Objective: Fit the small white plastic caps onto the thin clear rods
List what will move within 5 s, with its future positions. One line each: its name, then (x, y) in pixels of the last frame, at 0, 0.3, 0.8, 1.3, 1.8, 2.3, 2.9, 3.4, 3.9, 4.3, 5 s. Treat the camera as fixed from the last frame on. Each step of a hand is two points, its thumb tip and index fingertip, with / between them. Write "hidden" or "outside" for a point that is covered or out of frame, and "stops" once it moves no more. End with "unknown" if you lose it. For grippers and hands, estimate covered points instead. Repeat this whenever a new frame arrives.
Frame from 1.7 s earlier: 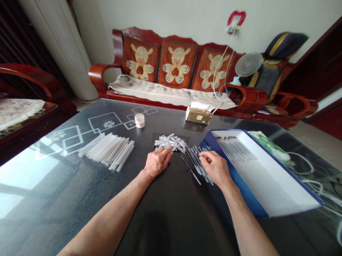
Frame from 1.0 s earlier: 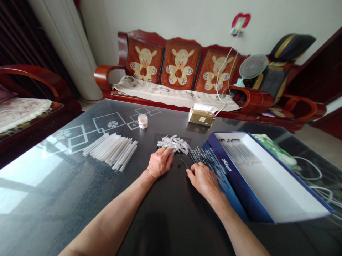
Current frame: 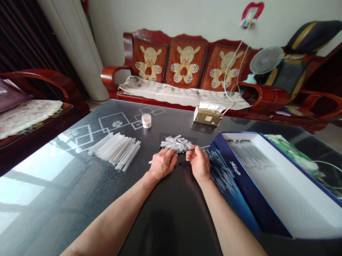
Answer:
translucent white pen barrel: (162, 157) (163, 157) (161, 156) (160, 154) (157, 153) (157, 152) (157, 152) (159, 151) (162, 154) (162, 155) (163, 152)
thin clear pen refill rod: (196, 149) (191, 150) (183, 150) hidden hidden hidden hidden hidden hidden hidden hidden
left hand: (176, 155)/(176, 153) (177, 155)/(178, 153) (176, 154)/(175, 152) (173, 152)/(176, 145) (166, 147)/(169, 142) (167, 148)/(169, 142) (166, 147)/(168, 143) (170, 149)/(172, 144) (174, 153)/(176, 148) stops
right hand: (197, 146)/(191, 148) (190, 148)/(184, 150) (192, 146)/(192, 145) (181, 151)/(178, 149) (177, 157)/(170, 151) (176, 156)/(173, 153) (180, 159)/(172, 154) (178, 152)/(176, 150) stops

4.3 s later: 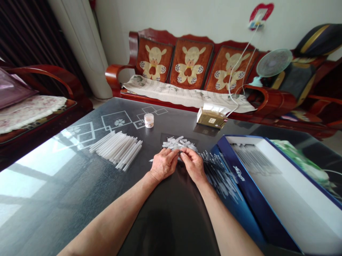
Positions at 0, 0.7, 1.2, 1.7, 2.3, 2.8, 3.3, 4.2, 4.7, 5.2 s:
translucent white pen barrel: (164, 156) (164, 153) (166, 154) (167, 154) (167, 154) (167, 154) (170, 148) (164, 145) (168, 150) (172, 155)
small white plastic cap: hidden hidden hidden hidden hidden hidden hidden (179, 158) (180, 159) (187, 150)
left hand: (177, 155)/(179, 151) (177, 154)/(178, 150) (179, 156)/(182, 152) (179, 157)/(182, 154) (179, 157)/(182, 153) (179, 157)/(181, 154) (179, 155)/(180, 151) (168, 146)/(168, 140) (173, 152)/(175, 146) (179, 158)/(181, 152)
right hand: (182, 153)/(181, 151) (181, 154)/(180, 152) (185, 153)/(183, 159) (185, 153)/(183, 161) (186, 152)/(183, 160) (183, 153)/(183, 162) (189, 149)/(185, 157) (184, 155)/(181, 155) (180, 157)/(180, 158) (191, 147)/(192, 145)

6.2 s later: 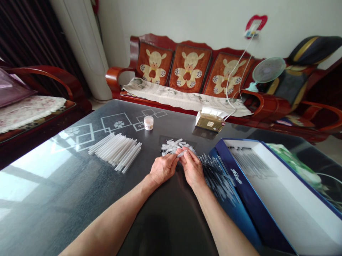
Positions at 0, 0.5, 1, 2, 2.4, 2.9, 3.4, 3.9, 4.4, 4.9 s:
translucent white pen barrel: (172, 159) (172, 158) (174, 156) (162, 161) (170, 154) (244, 148) hidden hidden hidden hidden
small white plastic cap: (181, 154) (180, 155) (183, 151) (165, 147) hidden hidden hidden hidden hidden hidden
left hand: (178, 159)/(178, 160) (176, 160)/(175, 160) (176, 157)/(176, 153) (164, 152)/(163, 158) (167, 150)/(167, 155) (160, 148)/(160, 149) (159, 148)/(160, 148) (159, 148)/(161, 148) (149, 161)/(145, 151) (146, 158)/(142, 147)
right hand: (185, 151)/(184, 148) (184, 152)/(183, 150) (189, 153)/(187, 148) (173, 165)/(169, 154) (178, 161)/(171, 154) (245, 150)/(243, 148) (241, 147)/(239, 147) (191, 160)/(187, 157) (186, 163)/(182, 161) (186, 162)/(181, 161)

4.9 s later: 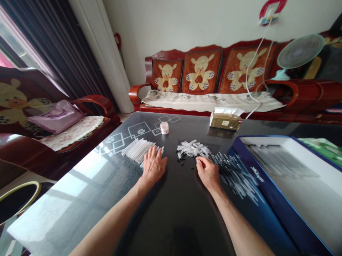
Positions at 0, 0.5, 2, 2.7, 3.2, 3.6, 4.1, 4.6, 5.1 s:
translucent white pen barrel: hidden hidden (174, 153) (184, 153) (183, 154) (183, 155) (181, 159) (182, 162) (183, 162)
thin clear pen refill rod: hidden hidden hidden hidden hidden (229, 159) (215, 164) (213, 162) (209, 164)
left hand: (164, 157)/(160, 148) (154, 151)/(146, 145) (172, 158)/(178, 154) (187, 156)/(191, 150) (189, 156)/(190, 150) (189, 156)/(190, 150) (194, 159)/(195, 155) (196, 162)/(196, 158) (198, 165)/(200, 159)
right hand: (199, 161)/(196, 159) (199, 161)/(195, 159) (200, 160)/(197, 158) (203, 159)/(199, 157) (227, 165)/(225, 162) (225, 155)/(224, 151) (206, 160)/(204, 156) (208, 158)/(204, 159) (201, 161)/(198, 155)

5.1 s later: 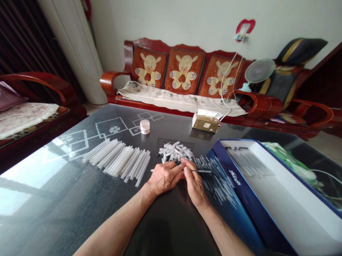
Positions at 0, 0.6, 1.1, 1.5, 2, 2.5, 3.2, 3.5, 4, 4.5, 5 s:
translucent white pen barrel: (166, 169) (165, 166) (161, 163) (161, 164) (165, 168) (165, 168) (165, 167) stops
thin clear pen refill rod: (194, 171) (185, 163) hidden hidden hidden hidden hidden hidden hidden hidden hidden
left hand: (182, 172)/(185, 165) (178, 168)/(183, 161) (171, 161)/(174, 152) (172, 163)/(175, 156) (178, 167)/(180, 163) (178, 168)/(181, 163) (179, 168)/(181, 165) stops
right hand: (186, 168)/(182, 160) (195, 162)/(195, 162) (179, 173)/(176, 168) (178, 174)/(175, 172) (186, 164)/(185, 161) (184, 166)/(182, 161) (183, 166)/(182, 163) (186, 164)/(182, 167) stops

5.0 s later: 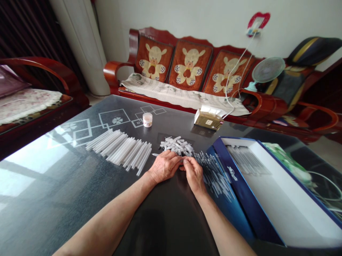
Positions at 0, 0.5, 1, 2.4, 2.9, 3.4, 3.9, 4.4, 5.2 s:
translucent white pen barrel: (168, 157) (168, 157) (168, 157) (163, 145) (162, 146) (164, 148) (165, 150) (170, 153) (174, 157)
small white plastic cap: hidden hidden hidden hidden hidden hidden (185, 159) (192, 153) (191, 153)
left hand: (181, 163)/(183, 159) (181, 163)/(182, 160) (181, 163)/(181, 162) (166, 143)/(168, 143) (166, 144)/(166, 138) (168, 146)/(170, 140) (169, 148)/(171, 141) (175, 154)/(178, 147) (179, 161)/(182, 152)
right hand: (185, 159)/(182, 159) (184, 160)/(182, 159) (184, 159)/(181, 163) (186, 159)/(181, 157) (180, 158)/(175, 149) (181, 165)/(176, 158) (186, 161)/(184, 157) (192, 157)/(190, 149) (192, 155)/(194, 151)

